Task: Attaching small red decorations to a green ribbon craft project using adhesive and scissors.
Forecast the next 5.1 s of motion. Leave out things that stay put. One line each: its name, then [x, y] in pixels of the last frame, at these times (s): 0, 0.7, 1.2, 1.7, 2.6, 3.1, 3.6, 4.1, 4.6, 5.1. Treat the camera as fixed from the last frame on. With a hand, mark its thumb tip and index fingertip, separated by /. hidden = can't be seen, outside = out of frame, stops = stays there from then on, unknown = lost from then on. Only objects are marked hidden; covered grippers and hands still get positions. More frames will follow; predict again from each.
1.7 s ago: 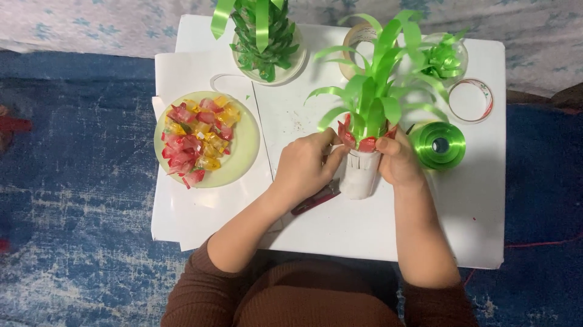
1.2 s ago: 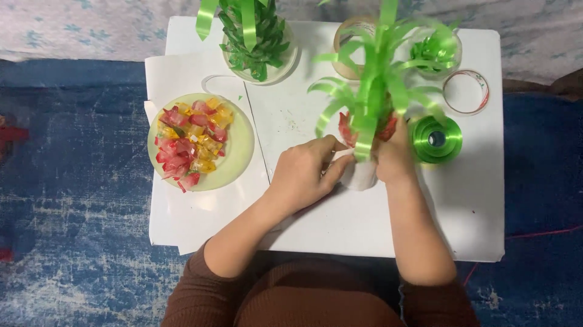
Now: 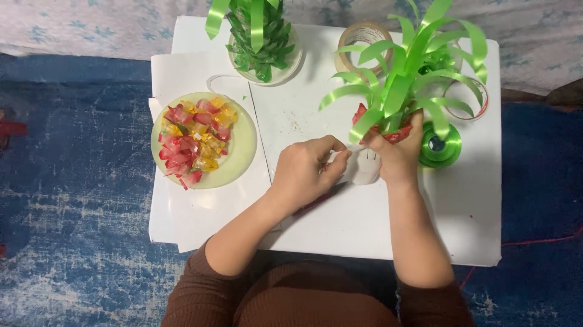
white tube craft with green ribbon leaves and red decorations: [384, 129] [365, 137] [394, 127] [373, 133] [384, 133] [379, 132] [375, 129] [370, 128] [377, 129] [391, 122]
left hand: [342, 153]/[341, 157] [343, 149]/[334, 156] [349, 157]/[354, 157] [348, 152]/[343, 161] [351, 149]/[350, 150] [343, 147]/[341, 152] [339, 142]/[339, 149] [332, 143]/[337, 149] [327, 135]/[329, 133] [345, 145]/[349, 139]
right hand: [354, 129]/[391, 101] [334, 159]/[365, 105] [373, 156]/[397, 101] [365, 157]/[386, 96] [378, 150]/[393, 115] [381, 121]/[376, 106] [348, 140]/[370, 110] [349, 148]/[374, 104] [366, 143]/[400, 102] [363, 128]/[412, 98]

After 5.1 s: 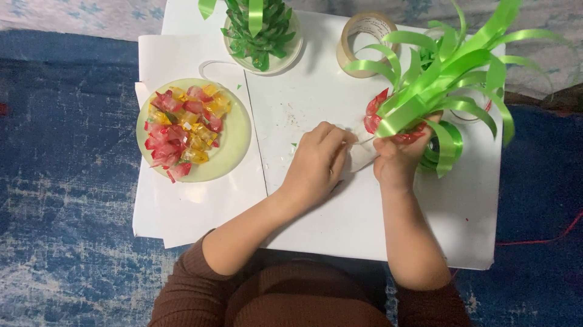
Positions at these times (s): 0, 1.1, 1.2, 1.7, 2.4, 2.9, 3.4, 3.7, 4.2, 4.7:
white tube craft with green ribbon leaves and red decorations: [395, 123] [373, 133] [372, 132] [369, 129] [390, 115] [430, 105] [396, 114] [387, 109] [395, 126] [421, 117]
thin double-sided tape roll: hidden hidden hidden hidden hidden [342, 165] [340, 120] [341, 119] [333, 122] [356, 129]
left hand: [346, 145]/[351, 138] [351, 145]/[337, 151] [352, 144]/[338, 150] [347, 142]/[332, 146] [354, 146]/[346, 149] [335, 143]/[331, 145] [323, 149]/[334, 92] [328, 152]/[337, 92] [327, 149]/[329, 85] [326, 122]/[327, 90]
right hand: [366, 127]/[419, 98] [356, 130]/[380, 99] [353, 132]/[378, 101] [343, 146]/[383, 93] [364, 126]/[400, 102] [425, 123]/[419, 93] [410, 132]/[375, 92] [389, 124]/[373, 93] [409, 144]/[376, 96] [445, 143]/[406, 90]

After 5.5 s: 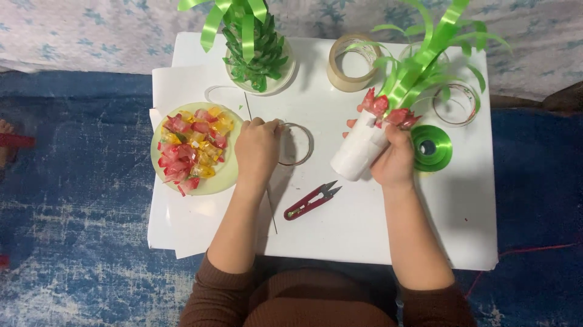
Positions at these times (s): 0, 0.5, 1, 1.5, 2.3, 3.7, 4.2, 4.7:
white tube craft with green ribbon leaves and red decorations: [388, 111] [351, 130] [350, 133] [382, 128] [431, 105] [334, 149] [339, 151] [348, 152]
white tape backing strip: hidden hidden hidden [325, 135] [309, 197] hidden [288, 128] [288, 128]
left hand: [279, 128]/[276, 120] [338, 151]/[329, 144] [342, 158]/[336, 160] [294, 138]/[294, 144] [319, 160]/[314, 162] [297, 141]/[304, 98] [310, 145]/[317, 111] [266, 136]/[295, 94]
right hand: [387, 128]/[372, 103] [350, 145]/[358, 109] [351, 141]/[361, 111] [409, 129]/[381, 109] [459, 118]/[439, 88] [336, 152]/[329, 126] [339, 157]/[333, 149] [366, 145]/[341, 126]

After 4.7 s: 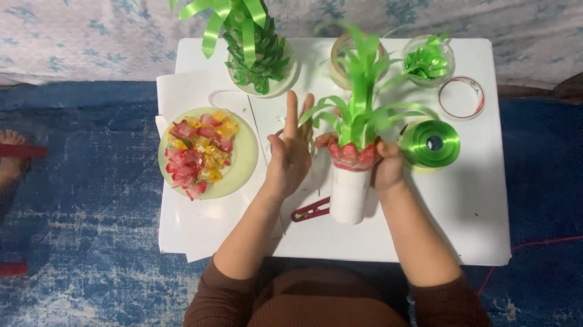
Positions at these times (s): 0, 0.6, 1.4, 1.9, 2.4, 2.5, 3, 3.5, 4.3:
white tube craft with green ribbon leaves and red decorations: [353, 150] [343, 151] [343, 160] [363, 127] [371, 142] [371, 144] [369, 138] [372, 142] [366, 132]
left hand: [271, 138]/[299, 94] [327, 150]/[320, 108] [261, 145]/[274, 93] [331, 159]/[335, 127] [354, 167]/[357, 135] [355, 169]/[359, 137] [336, 159]/[351, 130] [338, 154]/[345, 127] [355, 173]/[355, 131]
right hand: [371, 142]/[345, 124] [338, 153]/[337, 132] [355, 147]/[332, 133] [394, 118]/[364, 100] [368, 128]/[357, 119] [365, 129]/[355, 119] [379, 129]/[362, 106] [372, 128]/[363, 115] [384, 125]/[360, 104]

